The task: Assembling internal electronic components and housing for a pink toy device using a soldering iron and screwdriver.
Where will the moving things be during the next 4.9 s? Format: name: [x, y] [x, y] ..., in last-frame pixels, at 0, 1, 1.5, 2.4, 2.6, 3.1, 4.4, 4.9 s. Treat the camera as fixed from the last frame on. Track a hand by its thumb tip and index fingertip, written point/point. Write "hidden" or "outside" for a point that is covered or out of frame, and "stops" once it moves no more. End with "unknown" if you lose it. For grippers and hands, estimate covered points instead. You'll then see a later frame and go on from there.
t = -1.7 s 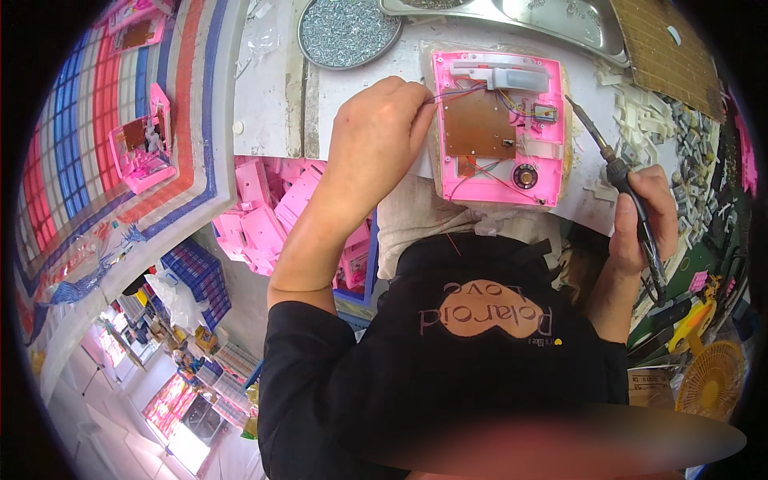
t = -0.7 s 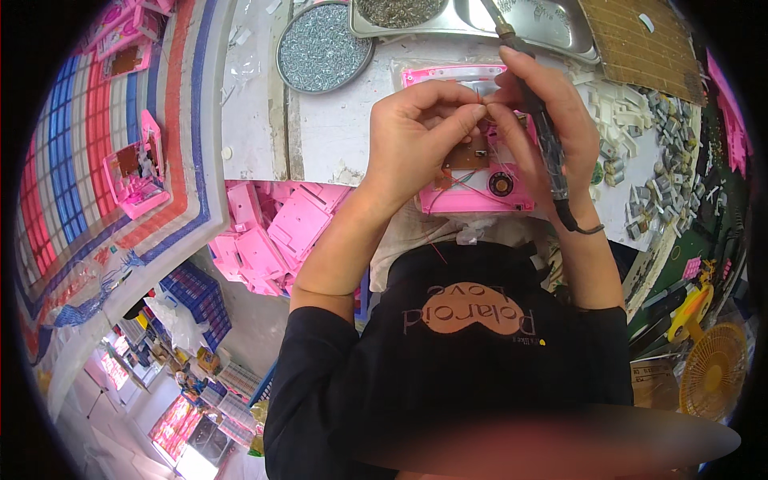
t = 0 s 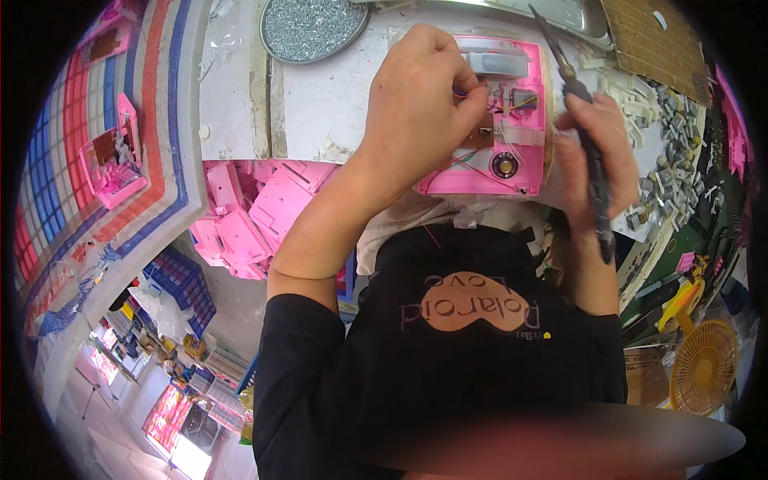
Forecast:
black soldering iron: [584, 126] [539, 77] [595, 157] [564, 160] [567, 162] [569, 153] [566, 150] [586, 169]
left hand: [479, 92]/[465, 88] [472, 84]/[468, 73] [475, 85]/[463, 85] [474, 83]/[462, 83] [473, 82]/[461, 83] [473, 84]/[462, 83] [473, 78]/[462, 78] [472, 79]/[461, 77]
right hand: [546, 136]/[567, 98] [509, 65]/[509, 19] [580, 159]/[589, 130] [547, 153]/[550, 134] [548, 158]/[551, 138] [555, 157]/[559, 134] [553, 152]/[553, 129] [570, 168]/[578, 143]

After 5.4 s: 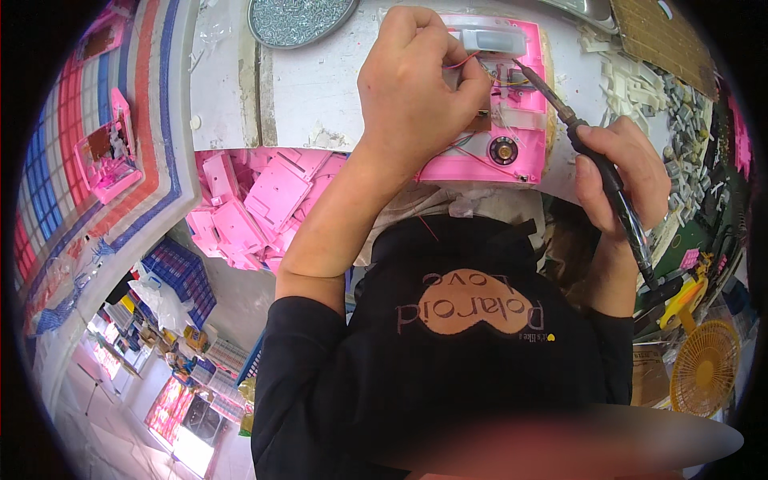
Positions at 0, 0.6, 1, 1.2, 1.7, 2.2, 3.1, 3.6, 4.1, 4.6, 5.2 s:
black soldering iron: [593, 152] [567, 139] [568, 136] [567, 136] [583, 151] [596, 153] [644, 152] [631, 166] [600, 188] [594, 185] [626, 191]
thin red wire: [468, 58] [463, 60] [464, 60] [463, 60] [464, 59] [463, 60] [442, 55] stops
left hand: [467, 63]/[455, 57] [468, 62]/[455, 56] [469, 62]/[456, 56] [468, 61]/[456, 55] [467, 59]/[454, 55] [466, 59]/[453, 55] [496, 125]/[513, 117] [500, 121]/[505, 115] [491, 130]/[497, 123] [491, 130]/[499, 123] [490, 136]/[500, 129]
right hand: [575, 152]/[585, 126] [546, 132]/[546, 109] [548, 131]/[547, 106] [550, 131]/[549, 105] [563, 149]/[573, 124] [576, 152]/[586, 123] [619, 169]/[645, 133] [630, 180]/[634, 145] [590, 185]/[580, 164] [584, 183]/[573, 163] [623, 201]/[618, 167]

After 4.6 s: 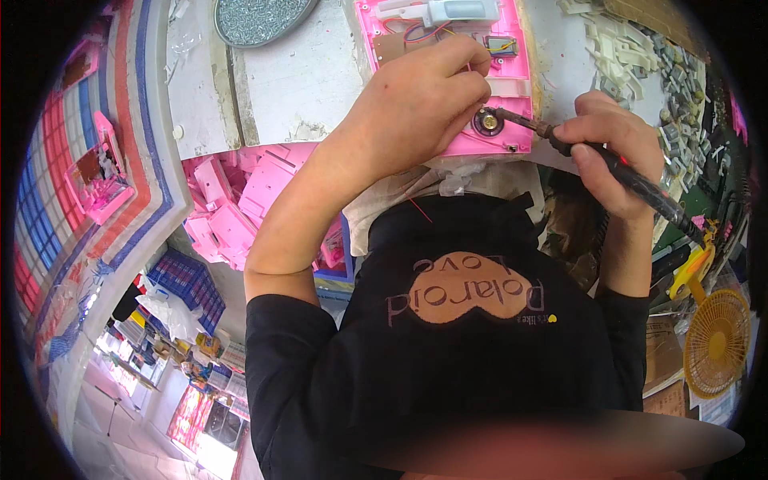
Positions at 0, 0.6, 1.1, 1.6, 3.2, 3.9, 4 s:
black soldering iron: [590, 151] [625, 156] [606, 159] [592, 155] [627, 163] [654, 190] [656, 191]
left hand: [475, 102]/[482, 94] [474, 109]/[484, 101] [474, 107]/[482, 98] [474, 105]/[481, 98] [480, 133]/[496, 117] [449, 108]/[473, 97] [450, 107]/[474, 97]
right hand: [579, 150]/[565, 129] [623, 167]/[615, 131] [600, 163]/[590, 136] [579, 157]/[571, 135] [621, 170]/[615, 139] [658, 192]/[656, 163] [663, 195]/[662, 167]

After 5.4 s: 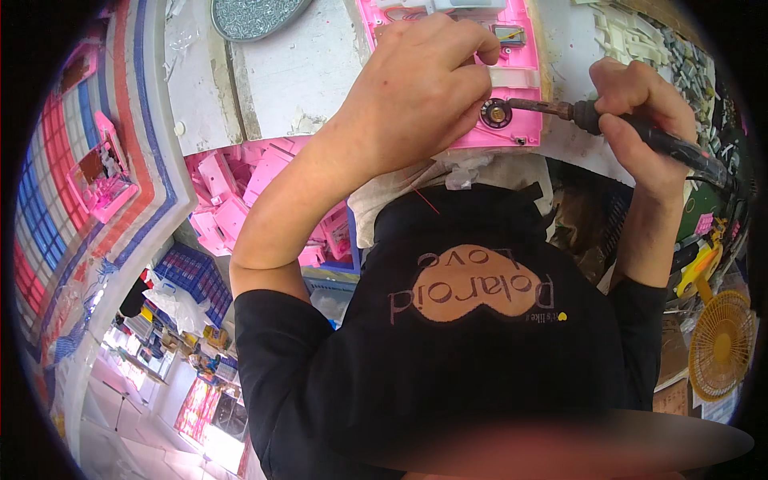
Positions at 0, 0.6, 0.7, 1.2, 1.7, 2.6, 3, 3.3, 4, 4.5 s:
black soldering iron: [612, 122] [600, 117] [601, 117] [596, 115] [598, 117] [745, 270] [749, 224] hidden hidden hidden
left hand: [479, 98]/[473, 93] [483, 96]/[474, 92] [483, 96]/[477, 94] [479, 94]/[472, 97] [478, 103]/[472, 98] [452, 101]/[465, 89] [456, 101]/[461, 89] [457, 105]/[476, 93] [468, 98]/[475, 89] [452, 104]/[485, 89]
right hand: [608, 130]/[612, 115] [594, 124]/[597, 110] [593, 125]/[597, 110] [585, 122]/[592, 107] [590, 125]/[594, 108] [751, 280]/[749, 281] unknown

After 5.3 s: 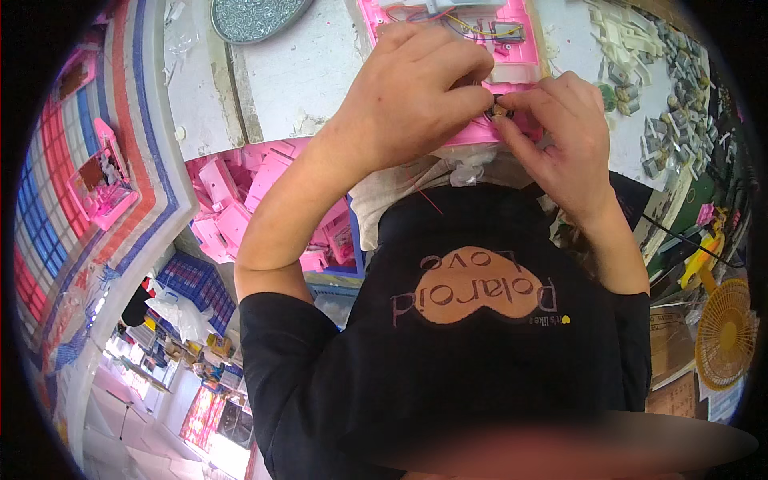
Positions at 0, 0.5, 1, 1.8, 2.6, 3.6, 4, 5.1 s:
pink plastic back cover: hidden hidden hidden hidden hidden hidden [576, 3] outside
thin white speaker wires: [482, 122] [480, 119] [480, 119] [464, 123] stops
left hand: [464, 103]/[479, 95] [472, 98]/[472, 92] [444, 117]/[478, 98] [484, 59]/[499, 27] [490, 66]/[500, 34] [523, 9]/[525, 0] [534, 49]/outside outside
right hand: [505, 116]/[513, 107] [506, 117]/[514, 110] [508, 121]/[512, 111] [513, 34]/[539, 33] [516, 46]/[535, 39] unknown

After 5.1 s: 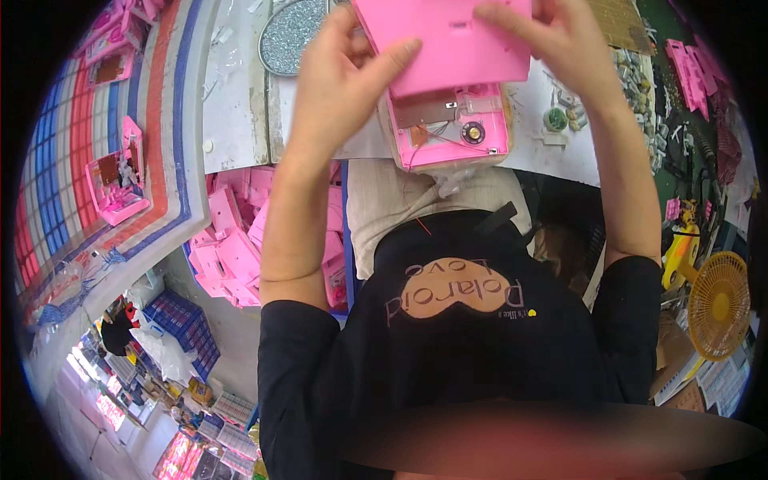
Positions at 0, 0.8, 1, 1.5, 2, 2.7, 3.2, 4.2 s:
pink plastic back cover: [446, 34] [471, 99] [464, 97] [466, 93] [453, 97] [454, 100] [443, 105] [457, 96]
left hand: [414, 36]/[390, 5] [443, 113]/[418, 57] [433, 109]/[408, 58] [440, 106]/[411, 57] [421, 120]/[391, 77] [420, 129]/[401, 79] [410, 136]/[389, 88] [411, 148]/[400, 96]
right hand: [487, 7]/outside [510, 134]/[520, 84] [503, 128]/[509, 78] [510, 116]/[507, 74] [492, 120]/[478, 85] [494, 128]/[482, 95] [491, 128]/[478, 99] [464, 126]/[416, 89]

